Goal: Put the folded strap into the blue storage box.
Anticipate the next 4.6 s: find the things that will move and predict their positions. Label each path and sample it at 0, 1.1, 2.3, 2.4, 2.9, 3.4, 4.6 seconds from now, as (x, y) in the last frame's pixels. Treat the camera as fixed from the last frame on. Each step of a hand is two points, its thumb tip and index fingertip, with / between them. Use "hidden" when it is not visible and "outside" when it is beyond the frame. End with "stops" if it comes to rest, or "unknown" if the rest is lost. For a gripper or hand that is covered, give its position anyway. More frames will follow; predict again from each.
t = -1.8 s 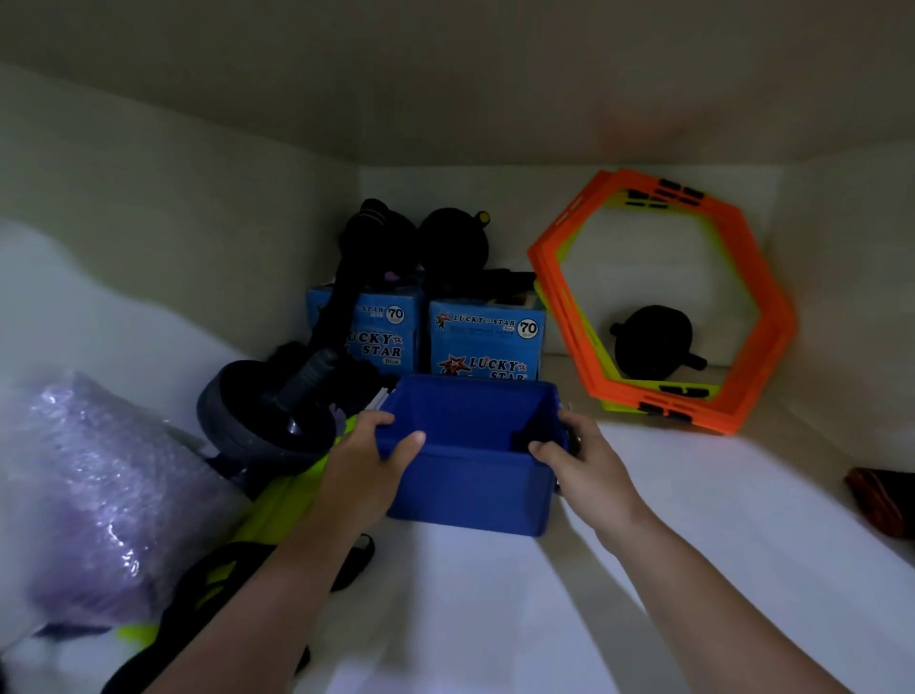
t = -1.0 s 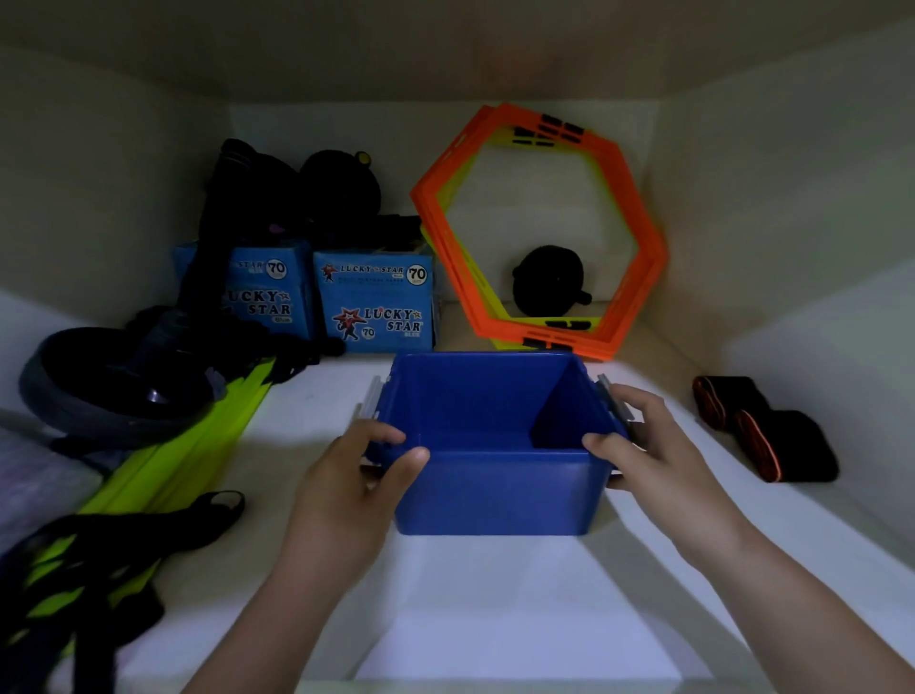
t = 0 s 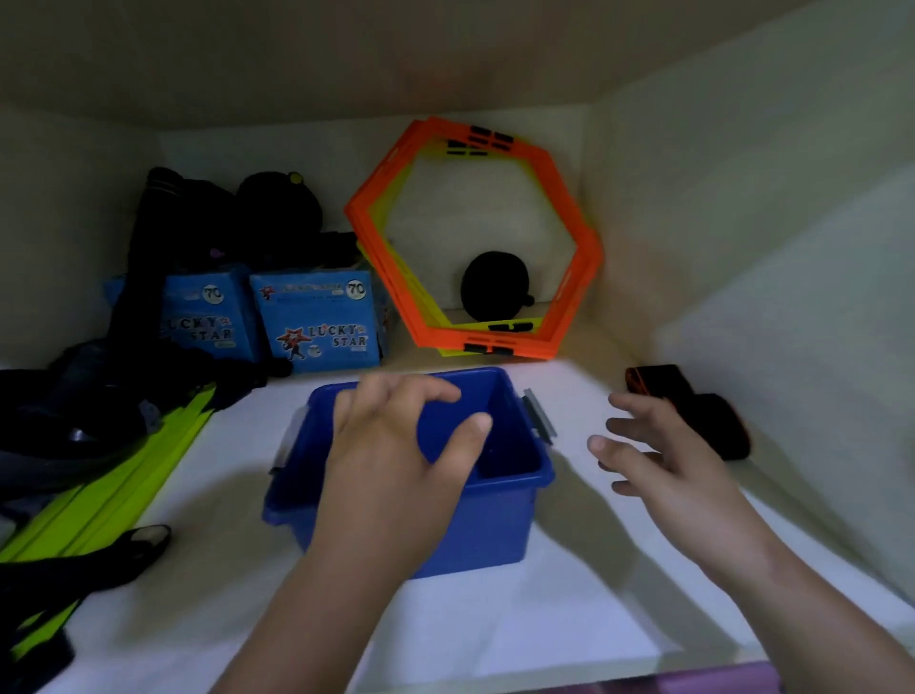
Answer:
blue storage box: (417, 475) (417, 475) (440, 478) (436, 480) (443, 447) (444, 459) (437, 450)
folded black strap with orange edges: (713, 425) (707, 426) (433, 378) (416, 385) (388, 454) (384, 502) (380, 505)
left hand: (481, 416)/(463, 396) (706, 418)/(696, 423) (330, 432)/(286, 418) (319, 440)/(293, 436) (292, 454)/(271, 401) (288, 474)/(253, 414) (289, 459)/(256, 405)
right hand: (598, 441)/(606, 392) (729, 440)/(724, 404) (451, 375)/(444, 349) (430, 382)/(425, 357) (399, 448)/(397, 427) (391, 490)/(404, 464) (386, 501)/(395, 484)

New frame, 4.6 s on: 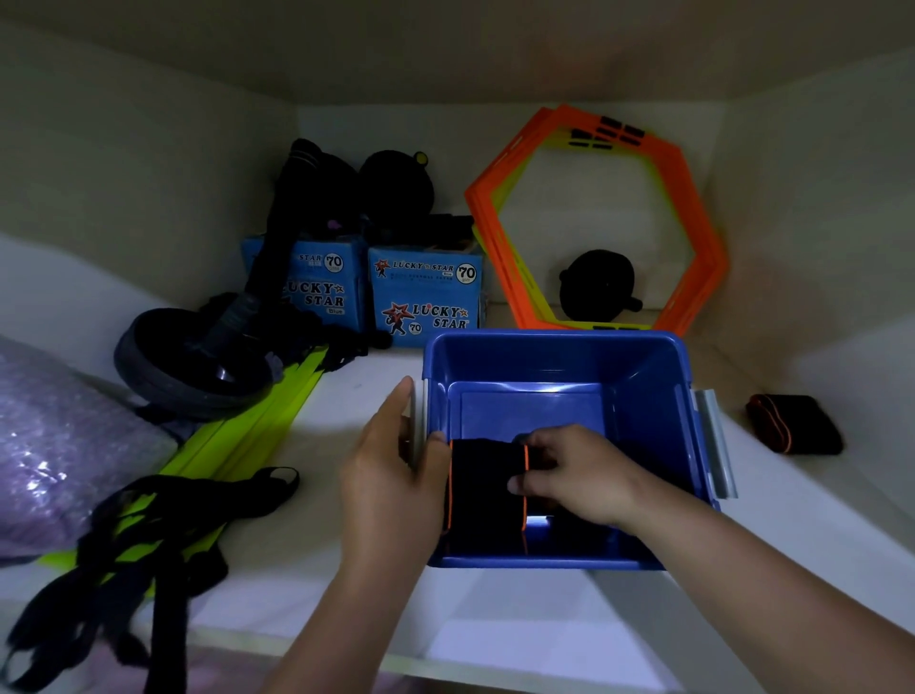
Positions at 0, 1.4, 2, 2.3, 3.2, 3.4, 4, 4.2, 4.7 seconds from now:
blue storage box: (565, 446) (530, 434) (530, 434) (530, 434) (530, 434) (530, 434) (530, 434) (530, 455) (543, 434)
folded black strap with orange edges: (486, 491) (475, 463) stops
folded black strap with orange edges: (793, 424) (793, 424) (793, 424) (799, 422) (839, 402) (819, 375) (592, 356) (568, 363) (568, 418)
left hand: (435, 431)/(405, 375) (472, 338)/(442, 309) (831, 372)/(784, 349) (815, 405)/(772, 393) (836, 378)/(850, 352) (808, 355)/(831, 307) (454, 364)/(437, 327) (438, 394)/(411, 360) (420, 407)/(408, 355)
right hand: (509, 488)/(513, 473) (572, 366)/(575, 351) (867, 394)/(874, 385) (852, 435)/(838, 425) (901, 400)/(867, 379) (880, 377)/(840, 356) (623, 361)/(615, 338) (596, 368)/(584, 342) (591, 410)/(578, 382)

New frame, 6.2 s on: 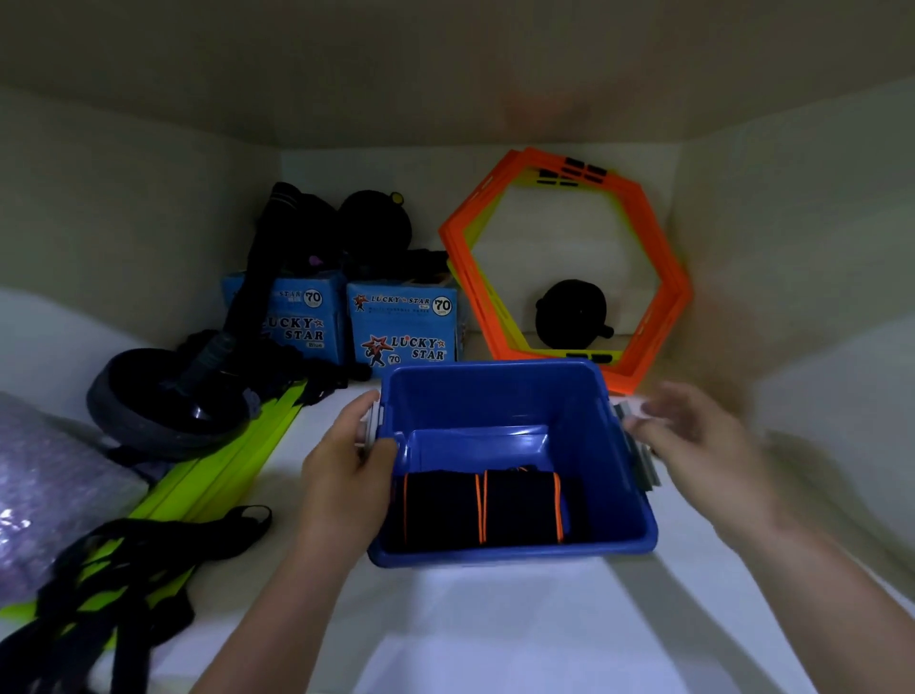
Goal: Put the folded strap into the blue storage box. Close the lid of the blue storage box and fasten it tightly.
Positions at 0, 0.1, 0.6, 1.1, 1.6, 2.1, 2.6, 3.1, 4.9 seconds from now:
blue storage box: (508, 461) (503, 466) (504, 472) (505, 472) (536, 520) (538, 550) stops
blue box lid with handle: hidden hidden hidden hidden hidden outside outside outside (558, 398)
left hand: (379, 443)/(385, 394) (381, 431)/(387, 389) (397, 412)/(393, 392) (394, 443)/(406, 442) (405, 482)/(415, 481) (486, 247)/(506, 241) outside outside (467, 523)/(403, 411)
right hand: (621, 421)/(641, 389) (623, 433)/(628, 415) (604, 446)/(598, 427) (612, 456)/(596, 456) (664, 509)/(645, 494) (809, 284)/(786, 251) outside outside (635, 549)/(665, 419)

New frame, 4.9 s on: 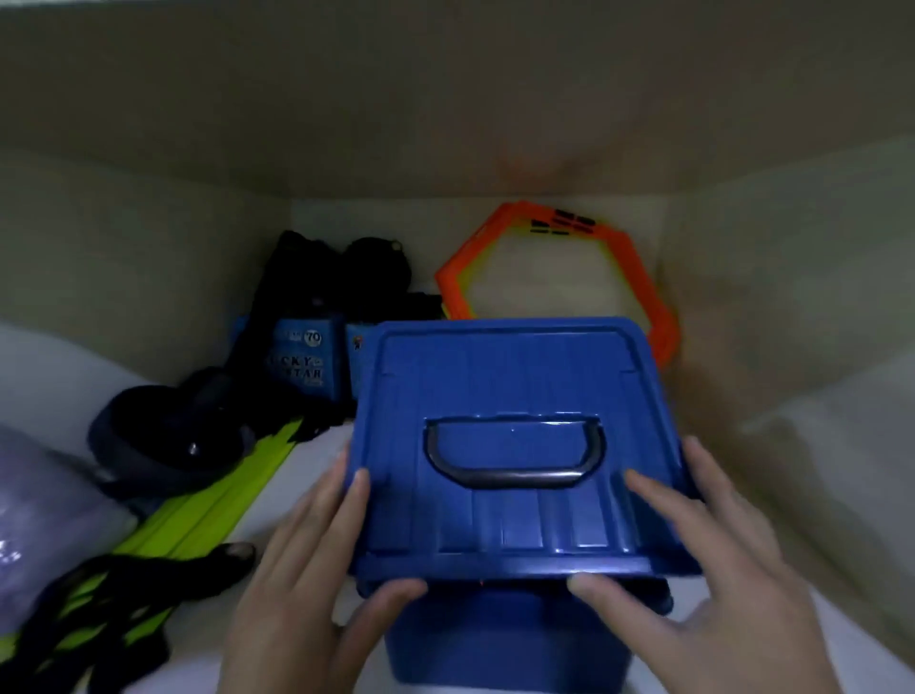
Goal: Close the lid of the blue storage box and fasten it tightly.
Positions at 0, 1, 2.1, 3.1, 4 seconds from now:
blue storage box: (512, 622) (512, 622) (512, 622) (512, 622) (517, 579)
blue box lid with handle: (515, 448) (507, 527) (496, 528) (506, 521) (513, 526)
left hand: (421, 569)/(371, 458) (424, 604)/(404, 556) (402, 496)/(384, 490) (626, 548)/(591, 483) (468, 610)/(411, 481)
right hand: (577, 599)/(613, 471) (571, 600)/(590, 565) (472, 540)/(473, 477) (597, 515)/(587, 522) (613, 622)/(622, 497)

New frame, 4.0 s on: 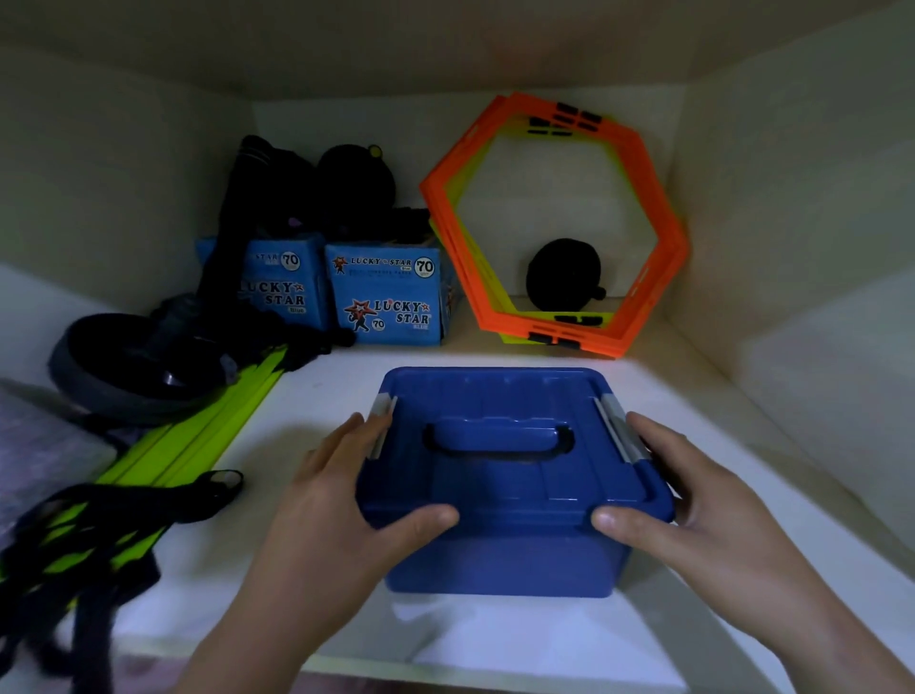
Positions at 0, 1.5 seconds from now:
blue storage box: (508, 494) (352, 365)
blue box lid with handle: (503, 441) (339, 325)
left hand: (451, 527)/(391, 398) (297, 344)/(278, 316)
right hand: (610, 534)/(623, 409) (377, 351)/(398, 324)

